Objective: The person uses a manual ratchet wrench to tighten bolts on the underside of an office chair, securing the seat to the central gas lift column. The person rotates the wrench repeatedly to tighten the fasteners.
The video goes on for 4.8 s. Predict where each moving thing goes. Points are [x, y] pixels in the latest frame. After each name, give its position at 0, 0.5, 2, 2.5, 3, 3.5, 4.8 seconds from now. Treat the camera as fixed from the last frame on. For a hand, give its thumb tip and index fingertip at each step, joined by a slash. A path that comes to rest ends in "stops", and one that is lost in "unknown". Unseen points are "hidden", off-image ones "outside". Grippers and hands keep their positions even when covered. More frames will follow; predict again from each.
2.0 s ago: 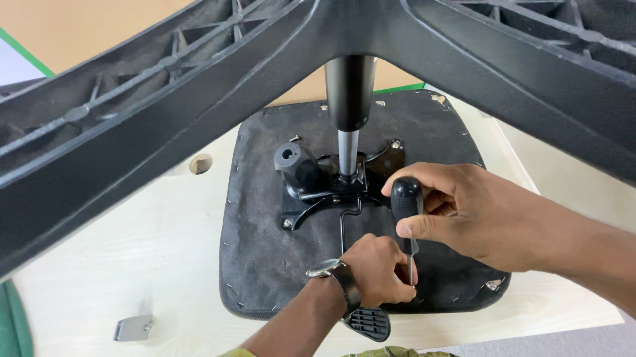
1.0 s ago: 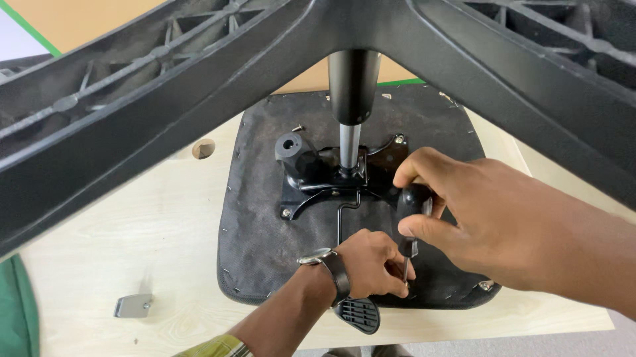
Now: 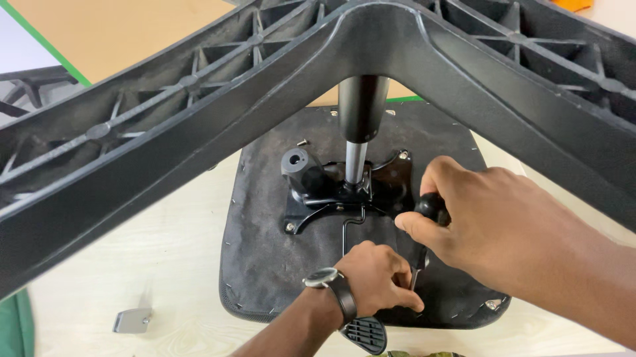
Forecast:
black-handled ratchet screwdriver: [425, 236] [413, 238] [415, 239] [425, 235] [411, 241] [419, 240] [430, 263]
left hand: [414, 308]/[399, 295] [409, 290]/[415, 286] [416, 294]/[412, 302] [426, 299]/[410, 297] [409, 304]/[417, 293] [416, 299]/[422, 298] [407, 310]/[416, 310]
right hand: [409, 227]/[449, 204] [435, 248]/[419, 217] [401, 251]/[438, 230] [408, 233]/[456, 223] [397, 253]/[406, 217] [410, 247]/[401, 218] [442, 282]/[444, 243]

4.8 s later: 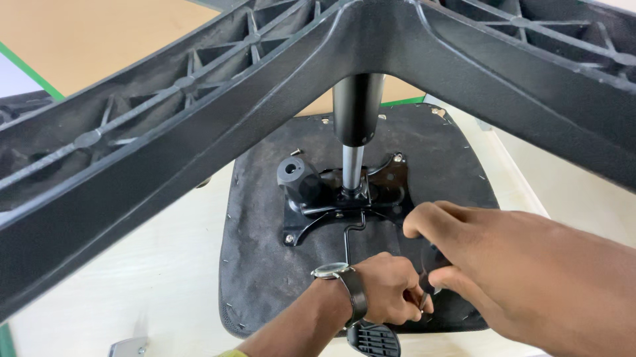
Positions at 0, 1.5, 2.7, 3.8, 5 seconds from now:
black-handled ratchet screwdriver: [433, 266] [441, 239] [437, 241] [427, 247] [412, 238]
long silver bolt: [422, 311] [411, 300] [410, 299] [404, 302] [374, 293]
left hand: [412, 314]/[421, 314] [391, 295]/[406, 271] [379, 272]/[390, 252] [376, 268]/[387, 248] [362, 234]/[378, 228]
right hand: [447, 284]/[446, 245] [442, 242]/[463, 215] [439, 245]/[461, 217] [428, 249]/[450, 225] [421, 236]/[441, 208]

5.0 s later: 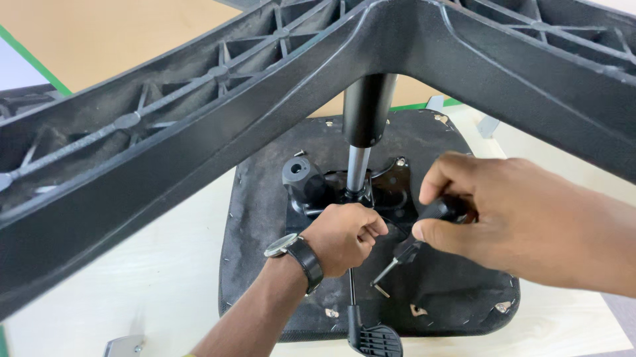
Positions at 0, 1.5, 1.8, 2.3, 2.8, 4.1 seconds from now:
black-handled ratchet screwdriver: [419, 236] [427, 212] [440, 211] [438, 219] [430, 216] [433, 206]
long silver bolt: [381, 290] [380, 257] [387, 260] [387, 275] [385, 270] hidden
left hand: [367, 233]/[383, 228] [369, 229]/[378, 220] [370, 257]/[382, 231] [367, 268]/[379, 243] [372, 271]/[377, 269] [380, 274]/[379, 277]
right hand: [428, 235]/[448, 208] [423, 207]/[446, 188] [427, 203]/[449, 176] [435, 210]/[458, 195] [431, 208]/[458, 193] [431, 202]/[454, 190]

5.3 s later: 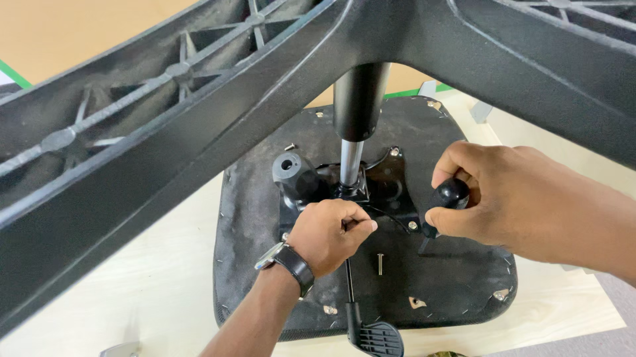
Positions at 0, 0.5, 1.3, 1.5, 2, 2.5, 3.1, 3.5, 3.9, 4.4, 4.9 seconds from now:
black-handled ratchet screwdriver: [440, 210] [427, 210] [360, 240] [353, 248] [346, 256] [340, 260] [336, 260] stops
left hand: [373, 227]/[367, 229] [348, 252]/[345, 246] [328, 311]/[327, 293] [327, 302]/[329, 295] [328, 316]/[328, 305] [324, 317]/[321, 309] [318, 313]/[318, 305] [323, 315]/[317, 306] [322, 320]/[320, 312] [322, 316]/[310, 306] [332, 320]/[324, 310]
right hand: [438, 223]/[463, 193] [426, 220]/[445, 187] [344, 257]/[362, 223] [337, 269]/[353, 230] [329, 274]/[338, 241] [325, 280]/[338, 242] [326, 280]/[332, 242] [325, 280]/[330, 239] [324, 281]/[331, 241] [324, 285]/[327, 247] [320, 282]/[322, 249]

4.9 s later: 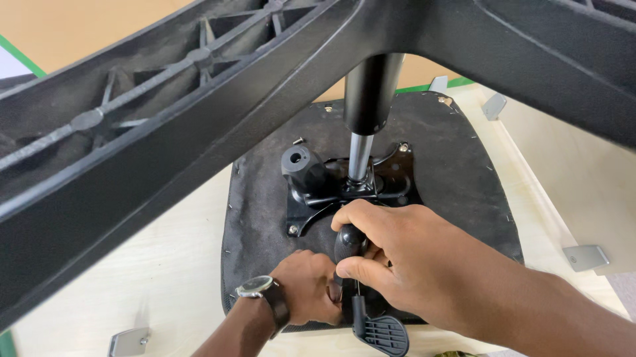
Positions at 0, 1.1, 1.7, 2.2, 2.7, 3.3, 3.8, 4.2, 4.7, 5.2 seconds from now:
black-handled ratchet screwdriver: [347, 253] [347, 269] [344, 264] [344, 267] [348, 254] [346, 260] [350, 259] [353, 258] [360, 256] [346, 255]
left hand: [338, 312]/[331, 303] [332, 309]/[319, 300] [331, 308]/[327, 298] [331, 306]/[329, 301] [336, 308]/[326, 297] [337, 308]/[330, 301] [338, 308]/[332, 299] [333, 308]/[323, 304] [335, 306]/[335, 300] [339, 302]/[345, 290]
right hand: [331, 270]/[333, 238] [350, 287]/[343, 265] [355, 282]/[326, 244] [366, 289]/[338, 273] [331, 272]/[362, 254] [338, 286]/[363, 275] [332, 277]/[366, 268] [338, 286]/[360, 270] [350, 275]/[355, 232] [350, 281]/[341, 237]

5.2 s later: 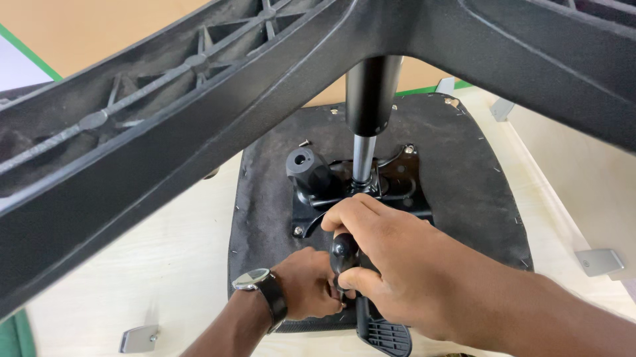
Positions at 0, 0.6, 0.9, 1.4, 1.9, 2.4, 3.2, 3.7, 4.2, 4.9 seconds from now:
black-handled ratchet screwdriver: [344, 258] [348, 251] [350, 251] [352, 249] [344, 245] [340, 257] [334, 259] [348, 263] [348, 256] [357, 269]
left hand: [339, 304]/[346, 293] [345, 305]/[338, 301] [346, 307]/[340, 303] [343, 308]/[342, 305] [342, 306]/[345, 303] [337, 311]/[334, 302] [341, 310]/[341, 302] [343, 314]/[339, 297] [335, 303]/[339, 292] [346, 294]/[346, 281]
right hand: [347, 283]/[338, 240] [351, 273]/[339, 228] [353, 283]/[361, 240] [340, 282]/[353, 229] [335, 266]/[337, 236] [334, 268]/[327, 223] [357, 262]/[343, 234] [327, 270]/[372, 276] [339, 266]/[357, 243] [393, 283]/[360, 262]

